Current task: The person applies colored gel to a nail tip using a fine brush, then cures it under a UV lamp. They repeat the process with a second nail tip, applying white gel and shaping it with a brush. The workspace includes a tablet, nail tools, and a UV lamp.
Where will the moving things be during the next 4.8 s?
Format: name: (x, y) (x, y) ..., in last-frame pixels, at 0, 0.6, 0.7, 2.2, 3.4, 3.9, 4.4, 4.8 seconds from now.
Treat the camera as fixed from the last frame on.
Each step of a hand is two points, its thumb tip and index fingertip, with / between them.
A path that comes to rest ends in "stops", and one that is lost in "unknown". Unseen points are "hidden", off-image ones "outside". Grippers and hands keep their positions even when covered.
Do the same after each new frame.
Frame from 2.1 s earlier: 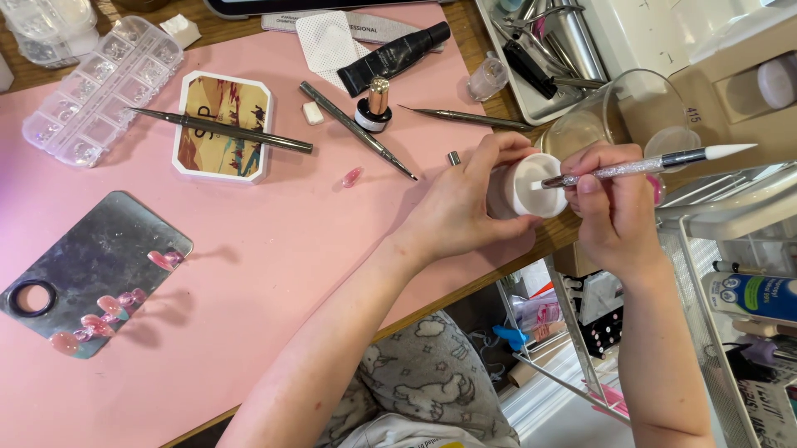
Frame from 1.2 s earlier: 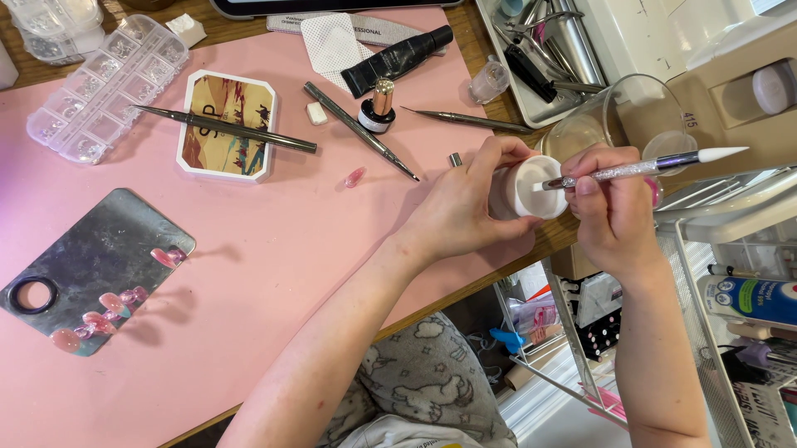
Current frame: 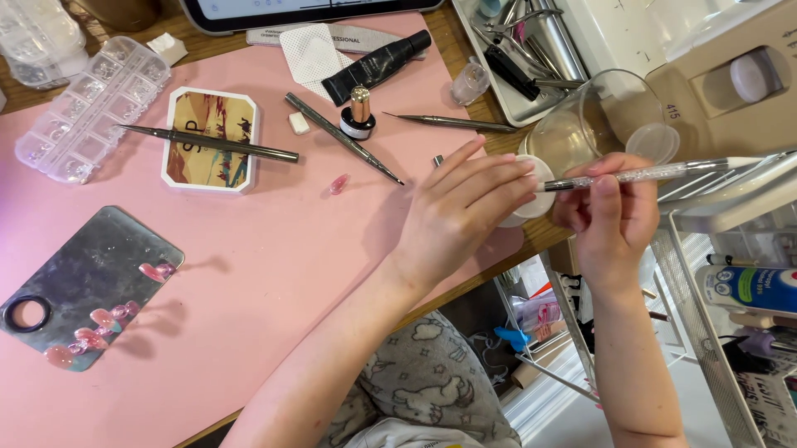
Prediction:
glitter-handled silicone nail tool: (648, 174) (707, 192) (709, 194) (690, 195) (622, 167) (618, 169) (617, 154) (644, 170)
left hand: (529, 192)/(534, 183) (550, 174)/(538, 167) (547, 168)/(534, 166) (534, 206)/(530, 158) (524, 228)/(525, 136) (524, 226)/(525, 133) (524, 225)/(525, 133) (540, 238)/(541, 134)
right hand: (607, 178)/(597, 178) (680, 191)/(666, 188) (682, 192)/(669, 190) (654, 193)/(642, 188) (577, 174)/(569, 171) (575, 175)/(567, 170) (579, 165)/(569, 165) (602, 175)/(592, 169)

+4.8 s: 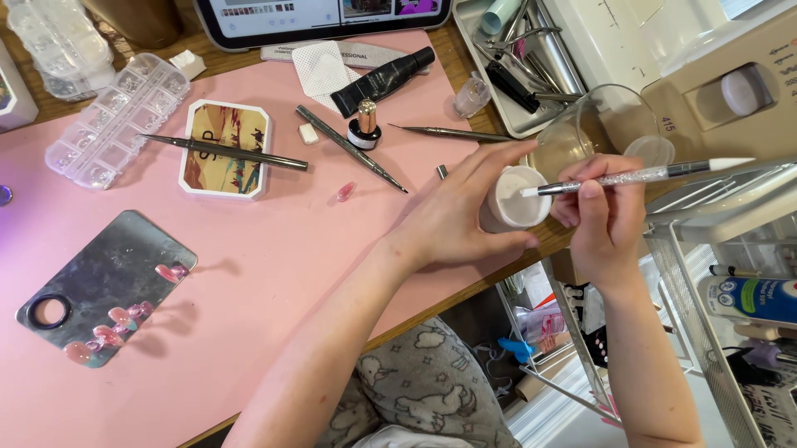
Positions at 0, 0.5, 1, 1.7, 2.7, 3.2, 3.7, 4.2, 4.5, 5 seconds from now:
glitter-handled silicone nail tool: (635, 177) (647, 182) (651, 182) (652, 177) (618, 187) (622, 188) (631, 186) (621, 192) (630, 195) (659, 203)
left hand: (536, 243)/(536, 143) (530, 194)/(529, 187) (527, 187)/(536, 187) (528, 186)/(526, 192) (520, 177)/(517, 174) (536, 203)/(513, 203) (538, 210)/(522, 206) (535, 203)/(518, 203) (534, 203)/(515, 205) (517, 186)/(517, 181)
right hand: (595, 182)/(586, 176) (600, 185)/(598, 183) (603, 185)/(598, 182) (604, 182)/(599, 179) (566, 182)/(573, 180) (569, 181)/(574, 190) (585, 178)/(585, 190) (582, 174)/(582, 197) (591, 180)/(590, 198) (622, 185)/(617, 195)

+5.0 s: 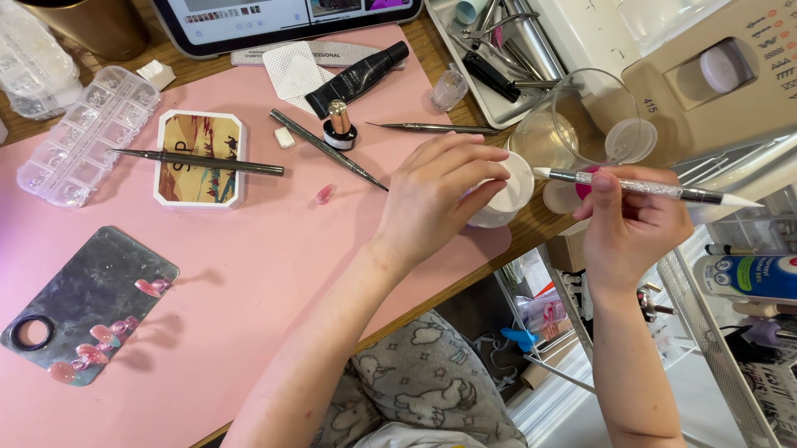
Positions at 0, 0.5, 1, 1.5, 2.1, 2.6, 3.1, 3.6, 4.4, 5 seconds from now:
glitter-handled silicone nail tool: (645, 188) (649, 197) (618, 182) (600, 171) (589, 171) (602, 168) (611, 180) (675, 181) (684, 193) (601, 169)
left hand: (500, 179)/(500, 174) (496, 160)/(488, 163) (508, 222)/(500, 137) (503, 225)/(495, 152) (499, 224)/(508, 171) (499, 224)/(503, 193) (533, 208)/(528, 186) (497, 157)/(494, 162) (529, 177)/(540, 147) (510, 232)/(516, 131)
right hand: (606, 172)/(603, 181) (617, 188)/(610, 183) (591, 186)/(571, 182) (569, 180)/(553, 175) (553, 176)/(542, 177) (565, 176)/(553, 179) (612, 166)/(589, 179) (673, 170)/(642, 177) (676, 182)/(644, 188) (569, 175)/(548, 175)

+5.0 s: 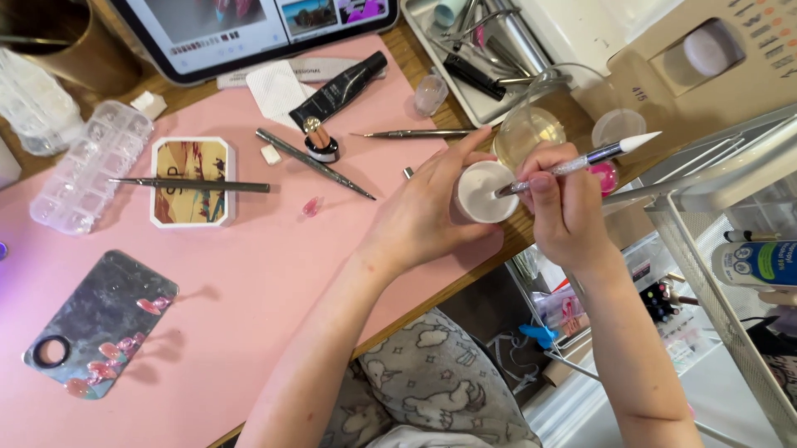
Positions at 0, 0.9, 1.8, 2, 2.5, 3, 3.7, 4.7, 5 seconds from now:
glitter-handled silicone nail tool: (574, 164) (540, 158) (617, 160) (615, 160) (617, 168) (585, 192) (519, 238) (529, 229) (591, 212)
left hand: (491, 233)/(488, 131) (490, 238)/(485, 132) (498, 202)/(500, 183) (495, 192)/(494, 188) (489, 187)/(488, 183) (457, 162)/(448, 176) (458, 167)/(459, 166) (493, 218)/(500, 125) (480, 220)/(490, 122)
right hand: (540, 173)/(524, 173) (508, 167)/(507, 183) (590, 159)/(564, 163) (583, 162)/(561, 166) (591, 164)/(570, 165) (630, 177)/(578, 174) (488, 218)/(498, 221) (502, 215)/(505, 216) (578, 216)/(562, 176)

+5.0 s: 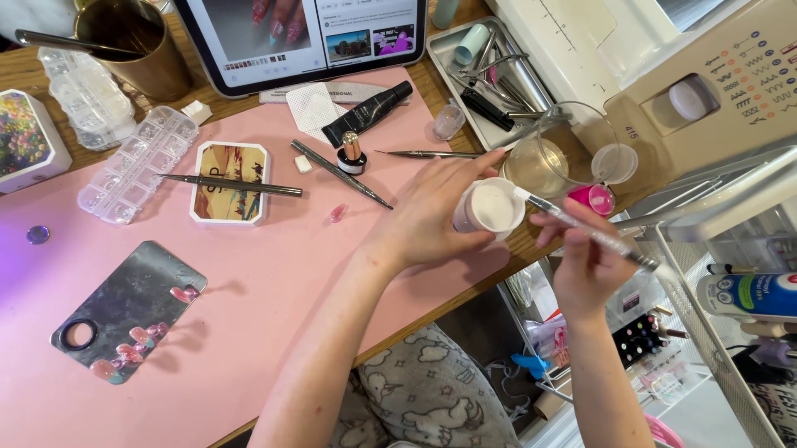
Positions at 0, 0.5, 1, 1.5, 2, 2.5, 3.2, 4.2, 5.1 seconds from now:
glitter-handled silicone nail tool: (590, 231) (601, 221) (593, 211) (621, 223) (608, 241) (419, 276) (421, 268) stops
pink nail tip on stand: (337, 213) (337, 213) (337, 213) (337, 213) (337, 213) hidden hidden (336, 214) (306, 194)
left hand: (489, 237)/(502, 150) (507, 205)/(508, 186) (515, 215)/(515, 194) (493, 180)/(496, 180) (470, 169)/(465, 176) (356, 237)/(345, 238) (303, 200)/(319, 203) (342, 224)/(329, 211) (316, 191)/(312, 182)
right hand: (578, 235)/(564, 201) (594, 211)/(571, 196) (592, 205)/(563, 194) (614, 220)/(589, 206) (613, 242)/(596, 216) (420, 281)/(401, 276) (306, 217)/(295, 214) (362, 141)/(369, 140) (326, 176)/(332, 168)

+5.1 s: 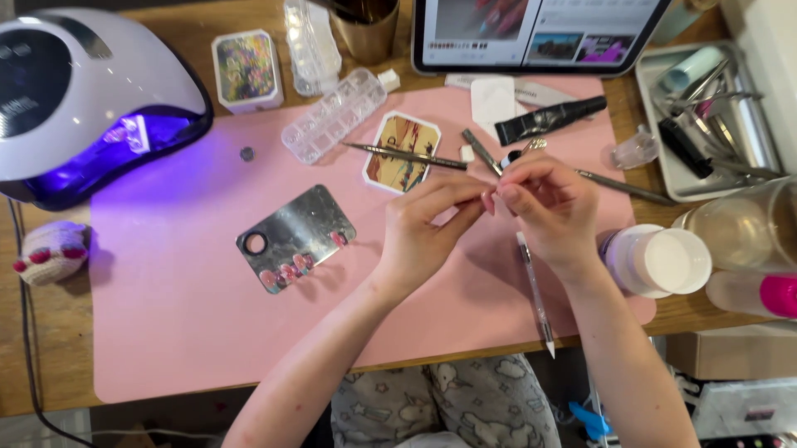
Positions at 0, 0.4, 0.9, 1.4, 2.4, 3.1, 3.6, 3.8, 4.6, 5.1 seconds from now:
glitter-handled silicone nail tool: (534, 290) (534, 290) (534, 290) (534, 290) (534, 290) (541, 294) (560, 210) (557, 211) stops
pink nail tip on stand: (488, 202) (487, 197) (492, 201) (492, 200) (492, 199) (457, 177) (456, 168) (459, 172) (465, 178) (464, 178)
left hand: (490, 199)/(494, 191) (484, 192)/(492, 183) (489, 198)/(495, 187) (490, 200)/(496, 188) (491, 199)/(494, 187) (455, 176)/(463, 176) (461, 170)/(461, 157) (465, 172)/(466, 160) (472, 179)/(471, 166) (473, 179)/(472, 164)
right hand: (500, 184)/(506, 178) (502, 190)/(500, 180) (505, 194)/(504, 186) (524, 179)/(507, 189) (525, 175)/(501, 178) (540, 309)/(547, 309) (535, 217)/(530, 213) (530, 219)/(524, 216) stops

